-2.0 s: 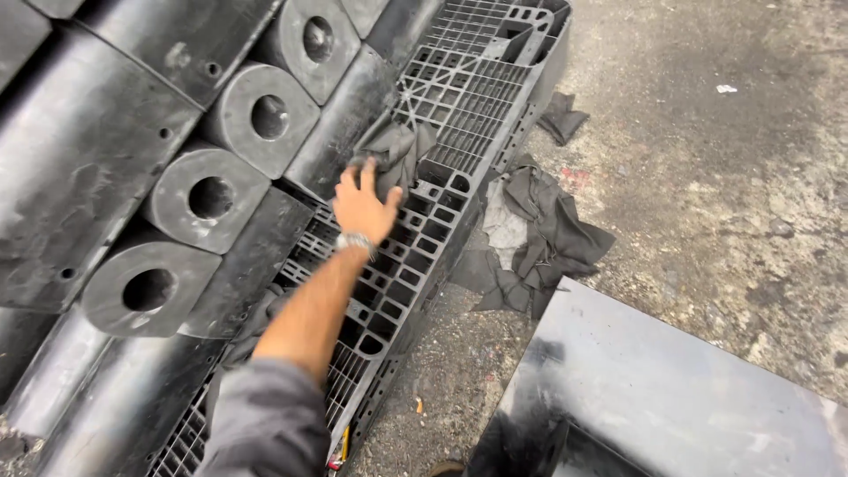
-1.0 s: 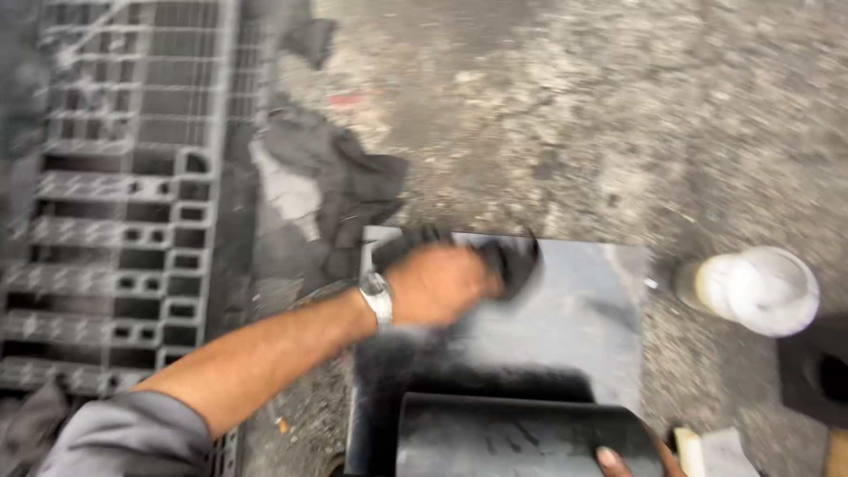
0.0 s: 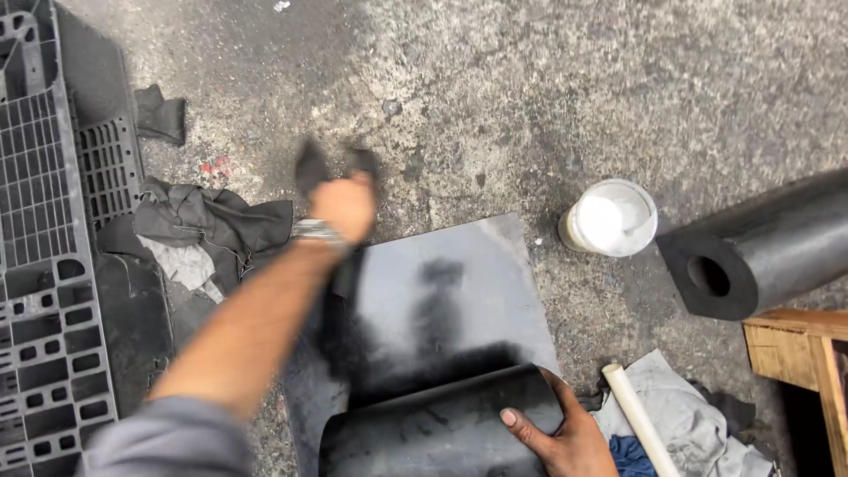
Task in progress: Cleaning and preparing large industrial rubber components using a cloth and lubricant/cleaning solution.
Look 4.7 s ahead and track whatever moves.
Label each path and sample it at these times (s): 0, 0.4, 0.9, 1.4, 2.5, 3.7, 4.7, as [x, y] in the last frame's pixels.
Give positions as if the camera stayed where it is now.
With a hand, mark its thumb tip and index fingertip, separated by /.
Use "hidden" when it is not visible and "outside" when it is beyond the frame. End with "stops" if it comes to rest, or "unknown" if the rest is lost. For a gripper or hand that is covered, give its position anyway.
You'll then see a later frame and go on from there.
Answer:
dark grey rag: [338, 179] outside stops
black D-shaped rubber fender: [444, 431] [438, 441] [418, 371] [406, 359] stops
blue cloth: [629, 457] [629, 457] [629, 457] [599, 429] [588, 435] [656, 339] [663, 228]
left hand: [363, 187]/[357, 189] [164, 362]/[148, 369] [327, 437]/[310, 390] [266, 447]/[266, 422] [594, 432]/[591, 412] outside [265, 428]/[268, 428]
right hand: [506, 414]/[538, 372] [504, 399]/[541, 365] [528, 383]/[551, 336] outside/[636, 452] outside/[638, 438] [719, 364]/[654, 336] [679, 236]/[675, 220]

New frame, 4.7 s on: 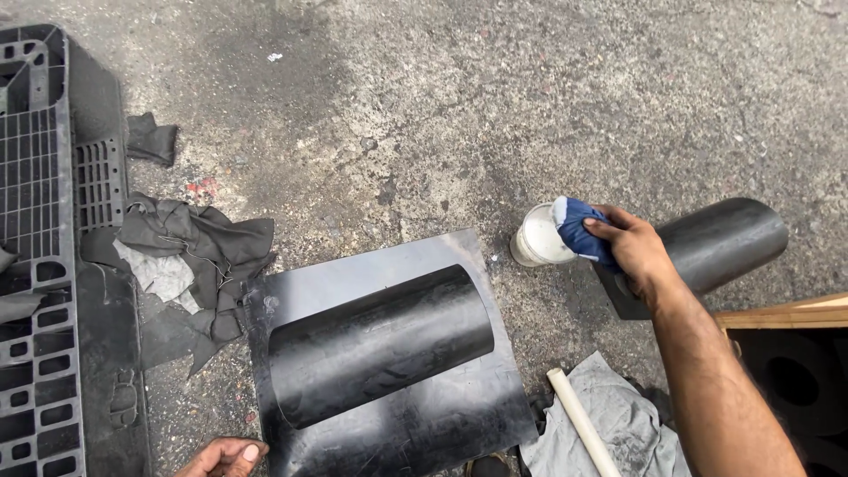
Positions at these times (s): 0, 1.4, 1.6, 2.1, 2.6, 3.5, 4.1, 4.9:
black D-shaped rubber fender: [382, 344] [382, 344] [382, 344] [382, 344] [415, 326] [373, 328] [347, 339] [363, 327]
blue cloth: [583, 231] [350, 362] [401, 326] [373, 316] [392, 334] [285, 405] [341, 293] [242, 402]
left hand: [252, 442]/[254, 445] [295, 442]/[300, 442] [276, 438]/[285, 435] [251, 416]/[287, 405] [328, 368]/[342, 350] [252, 361]/[269, 357] [232, 391]/[263, 365] [242, 403]/[294, 367]
right hand: [587, 222]/[585, 214] [301, 412]/[290, 378] [413, 292]/[425, 283] [390, 306]/[396, 298] [405, 339]/[402, 321] [343, 398]/[339, 360] [381, 282]/[371, 266] [294, 401]/[276, 377]

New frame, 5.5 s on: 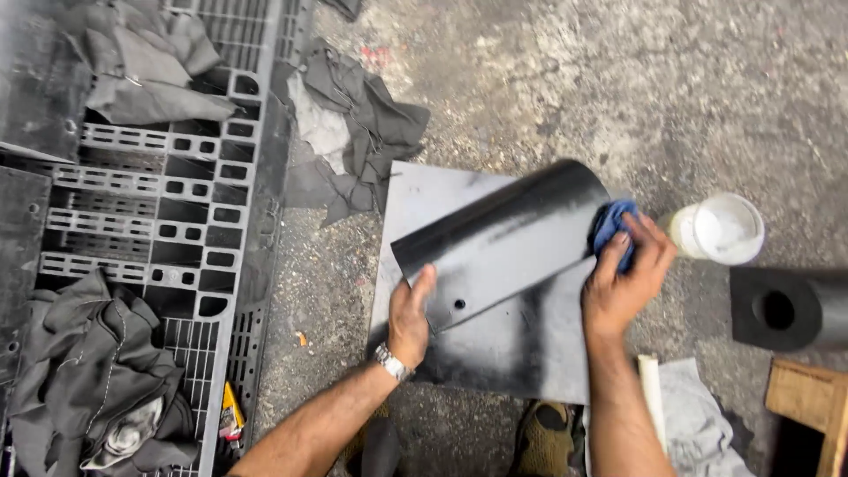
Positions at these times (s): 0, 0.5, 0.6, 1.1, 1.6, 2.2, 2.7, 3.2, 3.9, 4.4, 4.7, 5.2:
black D-shaped rubber fender: [504, 245] [494, 289] [503, 275] [504, 267] [499, 282] [501, 268] [508, 257] [509, 270] [485, 274] [553, 395] [562, 380] [556, 373]
blue cloth: [612, 229] [555, 206] [404, 271] [413, 300] [483, 270] [593, 259] [578, 237] [460, 298] [535, 322] [627, 350] [644, 320] [571, 381]
left hand: [434, 284]/[437, 263] [373, 291]/[374, 280] [373, 286]/[393, 279] [381, 277]/[423, 290] [380, 268]/[389, 275] [383, 248]/[410, 268] [391, 264]/[400, 255] [375, 263]/[408, 269] [367, 272]/[361, 249] outside/[548, 410] [521, 458]/[551, 401] [521, 476]/[520, 387]
right hand: [601, 250]/[607, 233] [536, 232]/[548, 203] [412, 310]/[404, 279] [453, 320]/[443, 300] [506, 285]/[481, 262] [564, 285]/[571, 266] [540, 276]/[553, 248] [542, 293]/[528, 274] [512, 345]/[543, 330] [610, 364]/[624, 330] [625, 361]/[643, 342] [599, 390]/[620, 370]

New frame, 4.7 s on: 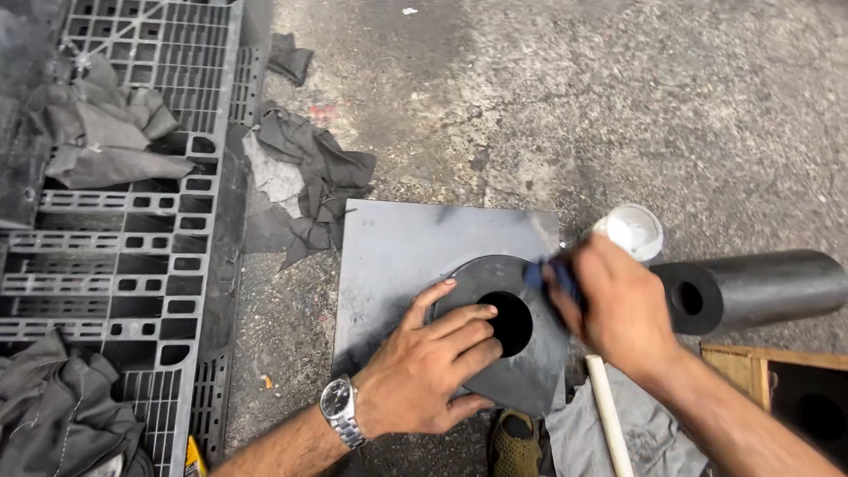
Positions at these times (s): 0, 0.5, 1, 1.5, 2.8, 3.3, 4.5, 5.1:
black D-shaped rubber fender: [501, 334] [496, 330] [497, 340] [498, 323] [499, 335] [427, 253] [520, 305] [542, 312]
blue cloth: [554, 276] [509, 335] [490, 285] [401, 365] [531, 465] [494, 359] hidden hidden
left hand: [477, 407]/[494, 352] [479, 422]/[470, 349] [489, 392]/[423, 263] [483, 437]/[460, 296] [491, 412]/[451, 306] [407, 264]/[386, 231] [510, 403]/[474, 263] [521, 398]/[490, 268]
right hand: [547, 311]/[555, 292] [531, 339]/[542, 318] [493, 314]/[514, 290] [440, 335]/[439, 318] [547, 438]/[550, 428] [498, 342]/[486, 328] [515, 264]/[542, 257] [541, 321]/[570, 334]

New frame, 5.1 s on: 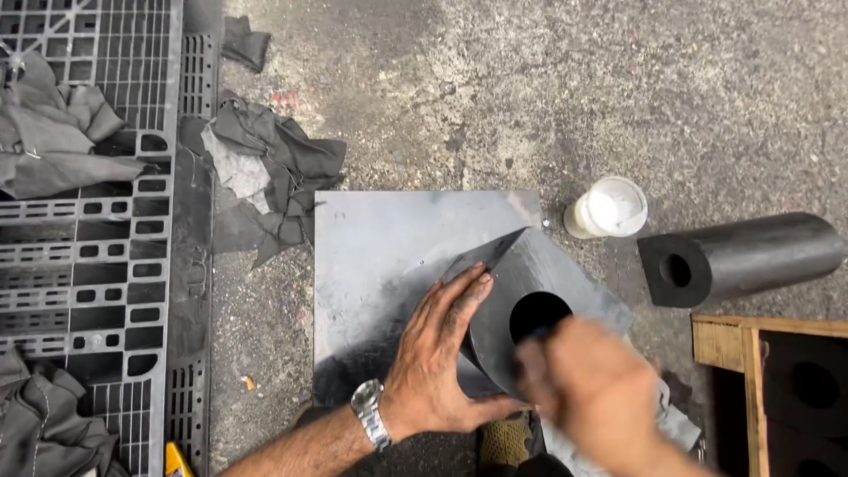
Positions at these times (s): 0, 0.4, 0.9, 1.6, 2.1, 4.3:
black D-shaped rubber fender: [537, 321] [544, 317] [537, 314] [531, 318] [543, 320] [593, 453]
blue cloth: hidden [529, 363] hidden hidden [530, 463] hidden
left hand: [519, 411]/[479, 278] [511, 404]/[481, 276] [508, 407]/[463, 275] [511, 408]/[464, 278] [515, 395]/[473, 275] [540, 392]/[540, 387]
right hand: [536, 330]/[567, 344] [517, 372]/[543, 380] [490, 294]/[499, 287] [551, 353]/[582, 366] [516, 450]/[533, 443] outside

